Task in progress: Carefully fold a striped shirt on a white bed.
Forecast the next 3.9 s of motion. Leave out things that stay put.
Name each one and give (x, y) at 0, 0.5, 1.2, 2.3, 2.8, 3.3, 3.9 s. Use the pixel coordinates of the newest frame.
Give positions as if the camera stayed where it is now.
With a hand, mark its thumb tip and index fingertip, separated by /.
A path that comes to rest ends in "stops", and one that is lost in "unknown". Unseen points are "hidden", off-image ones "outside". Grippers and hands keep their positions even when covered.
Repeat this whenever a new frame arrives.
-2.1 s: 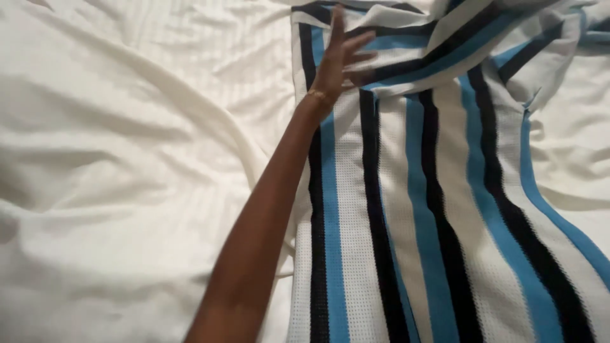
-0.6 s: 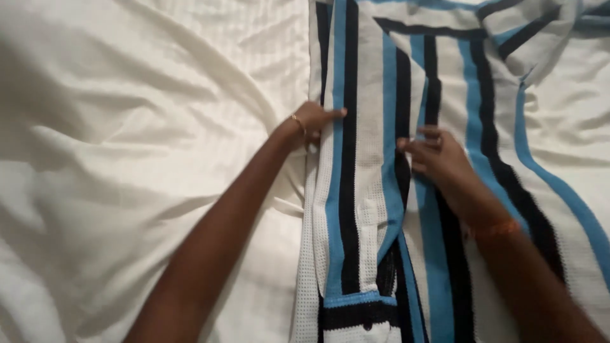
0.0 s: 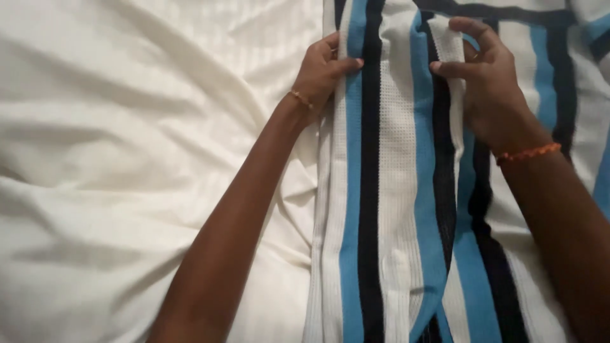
blue, black and white striped shirt: (472, 191) (469, 183) (463, 186) (444, 205) (440, 196) (435, 185) (432, 166)
left hand: (361, 63)/(362, 45) (361, 75)/(354, 38) (369, 92)/(361, 19) (343, 75)/(346, 80) unknown
right hand: (438, 68)/(453, 25) (448, 60)/(460, 19) (429, 92)/(431, 46) (503, 99)/(513, 95) unknown

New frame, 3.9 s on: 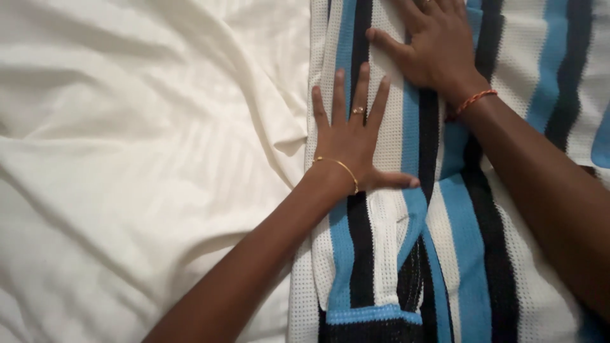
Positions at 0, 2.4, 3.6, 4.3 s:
blue, black and white striped shirt: (462, 138) (492, 162) (490, 167) (503, 193)
left hand: (415, 184)/(383, 78) outside (367, 161)/(339, 162) (380, 219)/(336, 166)
right hand: (377, 42)/outside (360, 275)/(359, 231) (401, 340)/(389, 312) outside/(426, 309)

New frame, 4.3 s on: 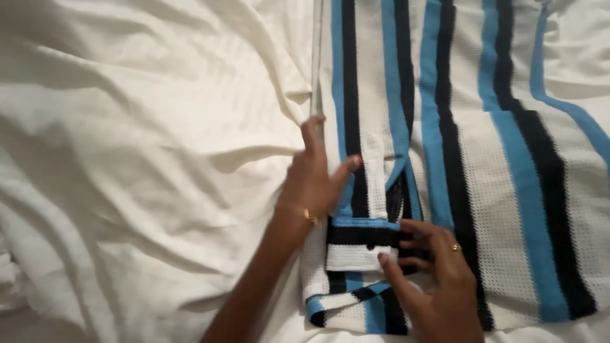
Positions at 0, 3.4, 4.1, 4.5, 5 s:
blue, black and white striped shirt: (443, 124) (423, 105) (433, 123) (441, 142) (442, 137)
right hand: (380, 261)/(397, 227) (318, 65)/(331, 33) (328, 163)/(344, 139) (336, 217)/(349, 190) (335, 229)/(352, 194)

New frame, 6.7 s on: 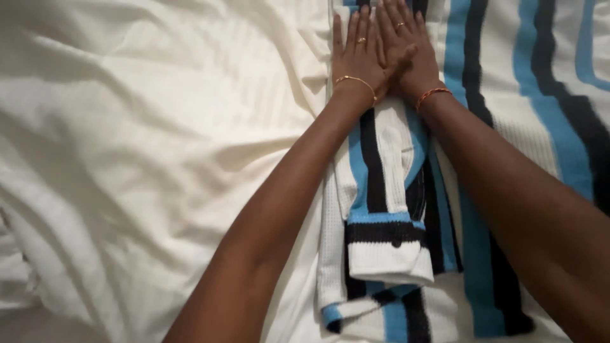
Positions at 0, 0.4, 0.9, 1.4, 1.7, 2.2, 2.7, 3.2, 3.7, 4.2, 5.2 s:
blue, black and white striped shirt: (462, 95) (458, 87) (459, 98) (473, 113) (474, 116) (474, 99) (465, 105) (461, 87) (458, 72) (456, 76) (463, 71)
left hand: (406, 53)/(370, 13) outside outside (377, 46)/(365, 9) (378, 70)/(363, 34) (382, 30)/outside outside outside outside unknown

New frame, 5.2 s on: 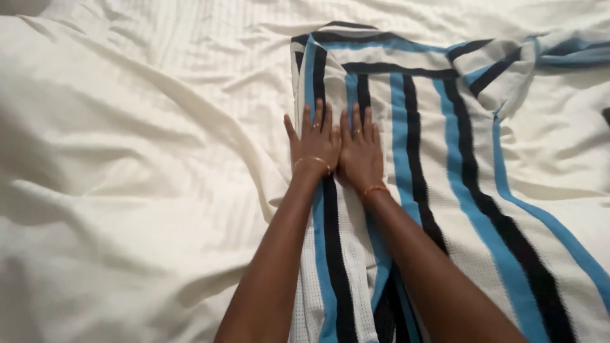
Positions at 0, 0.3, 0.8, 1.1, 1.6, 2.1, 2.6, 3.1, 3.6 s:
blue, black and white striped shirt: (415, 195) (417, 193) (419, 191) (413, 188) (410, 179) (408, 174) (407, 182) (416, 195) (418, 195)
left hand: (336, 126)/(327, 102) (337, 151)/(326, 126) (338, 146)/(326, 120) (336, 132)/(326, 106) (334, 108)/(330, 85) (333, 84)/(332, 61) (334, 75)/(331, 52) (338, 105)/(333, 81) (353, 184)/(349, 155)
right hand: (336, 148)/(346, 109) (336, 168)/(346, 132) (336, 166)/(347, 129) (331, 150)/(344, 114) (327, 126)/(341, 89) (326, 102)/(338, 65) (324, 95)/(337, 57) (331, 134)/(343, 88) (354, 202)/(360, 168)

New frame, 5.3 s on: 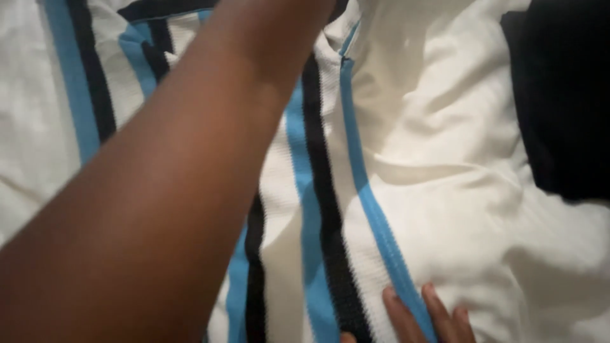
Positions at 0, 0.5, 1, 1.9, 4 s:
blue, black and white striped shirt: (248, 191) (246, 186) (254, 155) (234, 183) (189, 152)
right hand: (362, 318)/(389, 292) (350, 273)/(379, 252) (360, 270)/(403, 257) outside/(250, 342) unknown

